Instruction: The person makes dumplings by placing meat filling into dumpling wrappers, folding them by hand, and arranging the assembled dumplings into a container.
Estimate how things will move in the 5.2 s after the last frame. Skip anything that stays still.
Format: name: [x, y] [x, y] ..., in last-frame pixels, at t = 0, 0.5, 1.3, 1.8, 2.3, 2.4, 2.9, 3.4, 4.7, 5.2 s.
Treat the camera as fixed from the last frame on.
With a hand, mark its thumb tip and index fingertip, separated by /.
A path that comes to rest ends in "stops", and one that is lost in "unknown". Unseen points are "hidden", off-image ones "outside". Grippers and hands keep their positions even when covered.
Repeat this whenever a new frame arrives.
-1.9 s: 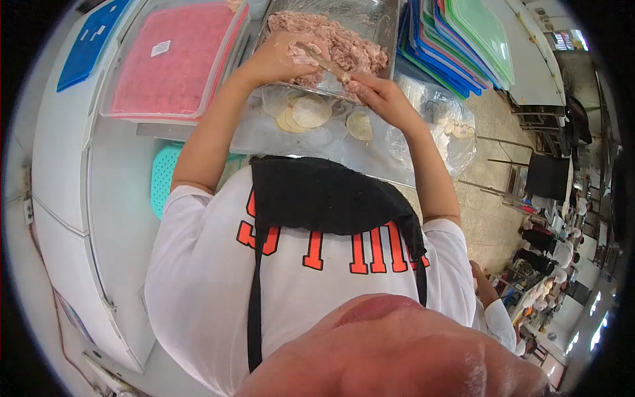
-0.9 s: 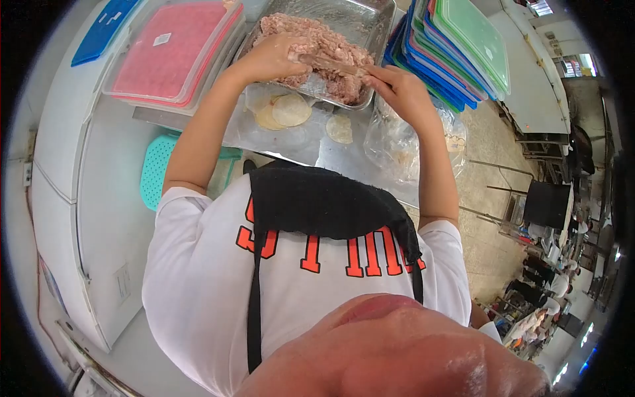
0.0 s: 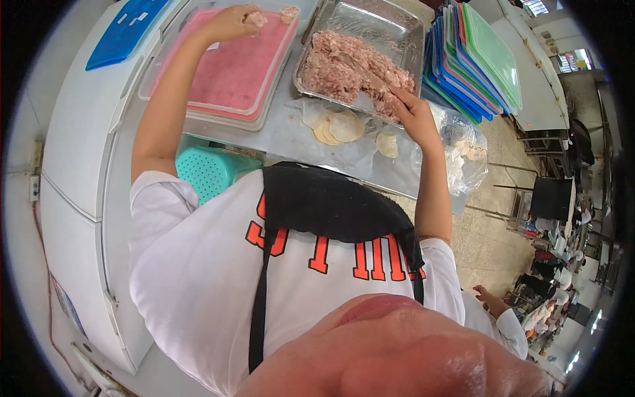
flat metal filling spatula: [367, 74] [379, 92] [380, 116] [390, 110] [407, 118] [397, 120] [362, 106] [383, 92] [377, 82] [382, 77]
dumpling wrapper with meat filling: [256, 19] [273, 13] stops
dumpling wrapper with meat filling: [346, 126] [346, 126] [346, 126] [347, 121] [316, 95] [307, 93] [307, 95] [354, 67] [355, 68] [348, 65]
left hand: [255, 31]/[258, 15] [272, 17]/outside [351, 118]/[356, 107] [342, 122]/[339, 115] [315, 90]/[309, 82] [309, 88]/[301, 78] [303, 80]/[306, 75] [320, 42]/[349, 45] [374, 83]/[368, 61] [360, 78]/[357, 60]
right hand: [393, 98]/[390, 86] [390, 115]/[391, 109] [407, 120]/[409, 121] [413, 113]/[413, 115] [426, 113]/[428, 115] [413, 116]/[415, 118] [376, 105]/[380, 112] [395, 98]/[394, 92] [400, 95]/[392, 86] [406, 90]/[402, 80]

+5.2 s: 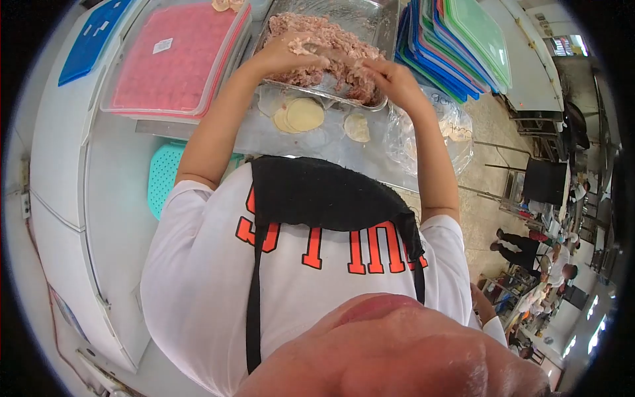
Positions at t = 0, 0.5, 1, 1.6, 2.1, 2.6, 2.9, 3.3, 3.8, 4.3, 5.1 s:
flat metal filling spatula: [339, 57] [373, 67] [345, 70] [311, 55] [322, 63] [368, 87] [336, 96] [337, 85] [340, 85] [316, 84] [320, 92]
dumpling wrapper with meat filling: [303, 47] [315, 45] [312, 55] [216, 23] [209, 3] stops
dumpling wrapper with meat filling: [306, 114] [306, 114] [306, 114] [306, 114] [306, 114] [306, 114] [306, 114] [311, 112] [277, 97] [271, 113] [267, 78]
left hand: [315, 60]/[313, 40] [331, 57]/[329, 25] [330, 68]/[323, 45] [219, 39]/[220, 20] [202, 9]/outside [204, 8]/outside [289, 85]/[299, 67] [309, 119]/[310, 108] [272, 94]/[275, 92] [266, 107]/[267, 103] [262, 77]/[263, 71]
right hand: [368, 69]/[364, 57] [392, 80]/[390, 75] [385, 83]/[381, 67] [329, 71]/[328, 60] [332, 85]/[333, 75] [391, 92]/[393, 90] [366, 98]/[368, 99] [355, 83]/[357, 82] [362, 85]/[366, 83] [331, 83]/[337, 87] [338, 91]/[345, 94]

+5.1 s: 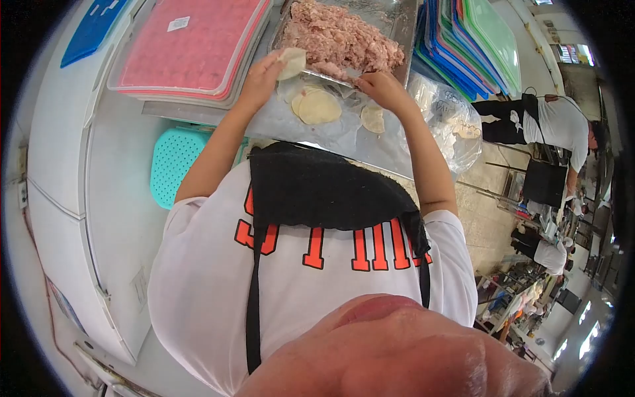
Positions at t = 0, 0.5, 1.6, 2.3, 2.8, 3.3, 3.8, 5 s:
flat metal filling spatula: [342, 80] [364, 33] [402, 56] [390, 60] [396, 53] [344, 29] [376, 55] [361, 87]
dumpling wrapper with meat filling: [291, 63] [350, 20] [361, 30] [348, 30] [352, 40] [317, 17] outside outside
left hand: [287, 61]/[287, 55] outside [385, 49]/[374, 12] [362, 40]/[344, 14] [360, 55]/[359, 24] [335, 36]/[336, 5] outside [333, 91]/[338, 77]
right hand: [360, 81]/[366, 85] [374, 49]/[370, 40] [417, 65]/[406, 70] [409, 67]/[405, 61] [421, 71]/[416, 59] [387, 57]/[381, 42] [385, 71]/[386, 64] [391, 87]/[393, 88]

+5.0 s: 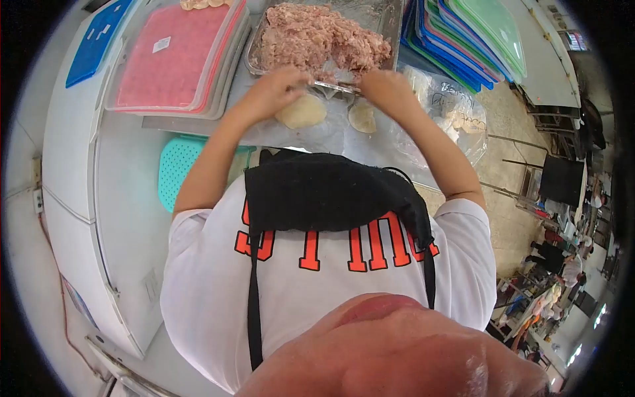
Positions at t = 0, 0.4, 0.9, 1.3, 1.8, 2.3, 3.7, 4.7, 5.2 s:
flat metal filling spatula: [339, 86] [350, 78] [335, 69] [310, 36] [333, 64] [317, 46] [349, 51] [312, 44] [317, 47]
dumpling wrapper with meat filling: [307, 109] [307, 104] [271, 67] [283, 30] [274, 42] [292, 49] [323, 43] [161, 20] [173, 5]
left hand: [303, 94]/[308, 78] [306, 108]/[303, 102] [258, 61]/[263, 56] [237, 14]/[284, 9] [240, 23]/[275, 20] [261, 6]/[298, 12] [343, 60]/[344, 31] [165, 26]/[161, 9] [183, 4]/outside
right hand: [371, 82]/[374, 83] [372, 78]/[377, 79] [352, 69]/[353, 77] [344, 52]/[344, 44] [352, 72]/[350, 77] [354, 66]/[351, 51] [390, 69]/[380, 57] [329, 61]/[332, 53] [331, 74]/[336, 65]

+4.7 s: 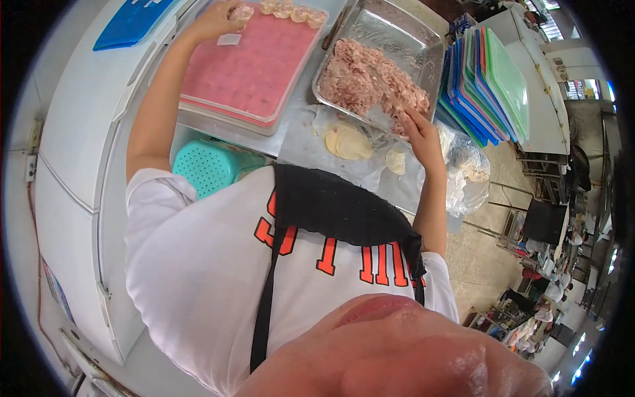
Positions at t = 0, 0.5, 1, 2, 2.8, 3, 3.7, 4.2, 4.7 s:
flat metal filling spatula: [389, 94] [389, 97] [416, 131] [402, 140] [425, 99] [418, 99] [398, 92] [434, 115] [413, 101]
dumpling wrapper with meat filling: [241, 13] [254, 3] hidden hidden [255, 6] stops
dumpling wrapper with meat filling: [354, 143] [354, 143] [354, 143] [384, 148] [385, 93] [385, 86] [360, 84] [402, 89] [370, 79]
left hand: [243, 21]/[239, 1] [262, 5]/outside [332, 39]/[337, 12] [390, 146]/[386, 141] [389, 82]/[384, 72] [385, 65]/[393, 74] [354, 45]/[374, 55] [421, 106]/[426, 79] [383, 92]/[371, 73]
right hand: [403, 115]/[402, 107] [399, 125]/[400, 116] [428, 135]/[429, 137] [420, 143]/[421, 145] [432, 100]/[414, 99] [426, 101]/[410, 97] [422, 121]/[420, 109] [445, 126]/[432, 121] [432, 119]/[429, 106]

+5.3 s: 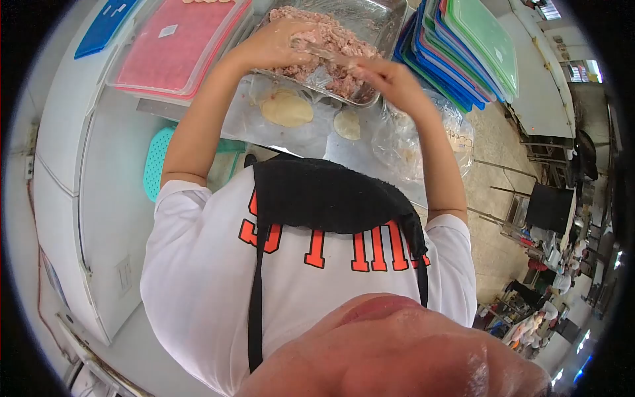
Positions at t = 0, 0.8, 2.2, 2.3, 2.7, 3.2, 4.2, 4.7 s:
flat metal filling spatula: [327, 55] [297, 41] [356, 69] [354, 58] [361, 62] [353, 87] [320, 62] [318, 56]
dumpling wrapper with meat filling: [301, 44] [184, 9] outside stops
round dumpling wrapper: hidden [300, 111] [300, 111] [300, 107] [293, 90] [275, 96] [288, 86] [289, 44]
left hand: [311, 57]/[319, 28] [183, 18]/[186, 2] [298, 115]/[301, 105] [298, 113]/[299, 104] [290, 94]/[290, 88] [273, 78]/[278, 78] [279, 66]/[290, 65] [252, 15]/[290, 17]
right hand: [366, 67]/[361, 53] [305, 53]/[310, 42] [374, 74]/[378, 77] [376, 66]/[378, 68] [378, 70]/[382, 72] [371, 91]/[375, 94] [334, 66]/[327, 76] [336, 67]/[339, 59]

